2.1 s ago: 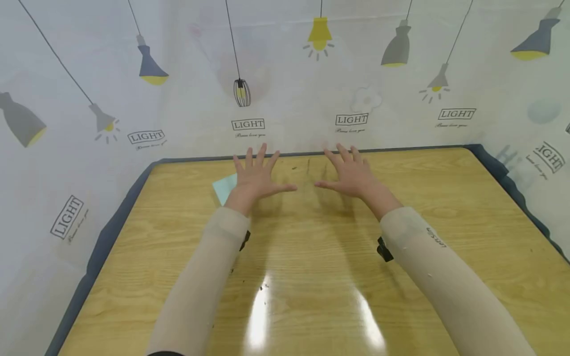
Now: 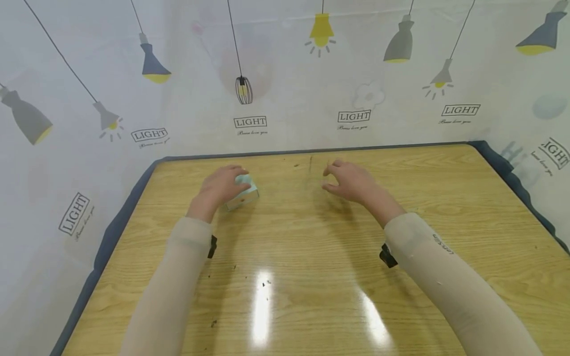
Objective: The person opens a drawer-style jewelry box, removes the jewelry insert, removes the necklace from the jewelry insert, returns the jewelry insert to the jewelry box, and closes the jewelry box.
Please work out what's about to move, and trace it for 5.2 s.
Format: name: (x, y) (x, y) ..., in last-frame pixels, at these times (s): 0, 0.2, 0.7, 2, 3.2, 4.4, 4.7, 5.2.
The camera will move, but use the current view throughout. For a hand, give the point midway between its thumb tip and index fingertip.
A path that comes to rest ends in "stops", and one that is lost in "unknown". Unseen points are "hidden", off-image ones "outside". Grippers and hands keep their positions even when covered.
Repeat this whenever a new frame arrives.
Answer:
light blue jewelry box sleeve: (243, 189) (244, 188) (244, 188) (251, 193) (266, 203) (282, 192) stops
left hand: (252, 179) (249, 182) (245, 185) (252, 187) (269, 200) (288, 195) stops
right hand: (323, 181) (324, 183) (324, 184) (321, 187) (314, 191) (305, 194) (300, 195) (301, 196)

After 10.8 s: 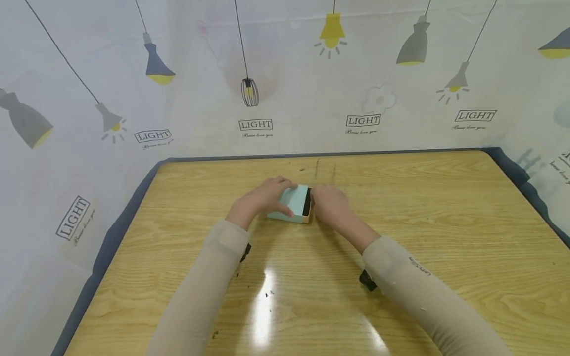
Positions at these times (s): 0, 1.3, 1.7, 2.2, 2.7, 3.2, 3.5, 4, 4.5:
right hand: (314, 201) (322, 204) (323, 204) (324, 204) (325, 204) stops

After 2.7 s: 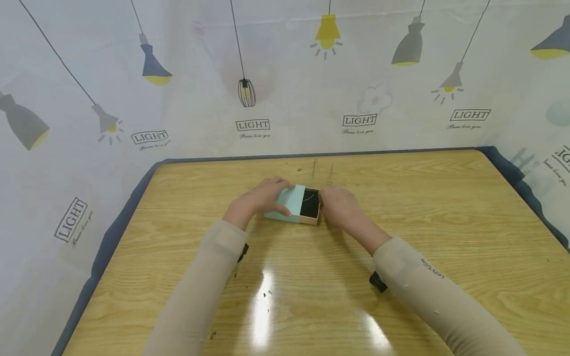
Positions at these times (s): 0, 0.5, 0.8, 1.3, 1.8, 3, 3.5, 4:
right hand: (322, 204) (324, 204) (324, 204) (324, 204) (326, 204) (329, 205) (333, 207) (337, 207)

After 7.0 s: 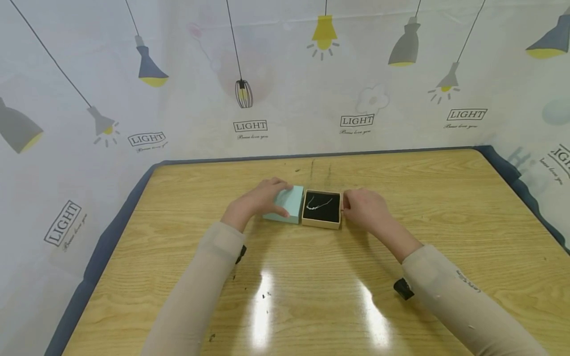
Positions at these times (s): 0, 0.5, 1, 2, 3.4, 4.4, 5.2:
right hand: (344, 209) (344, 209) (347, 206) (326, 199) (319, 205) stops

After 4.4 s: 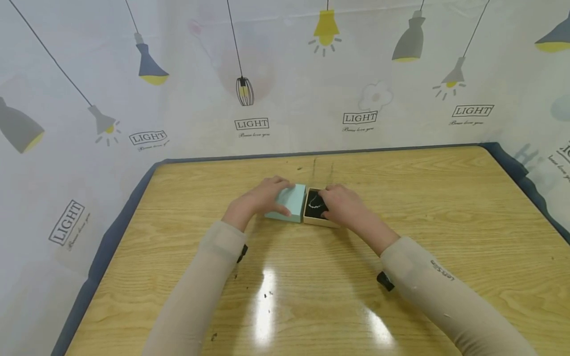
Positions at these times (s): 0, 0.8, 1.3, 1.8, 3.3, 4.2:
right hand: (320, 203) (320, 204) (320, 204) (319, 200) (323, 192) (324, 189)

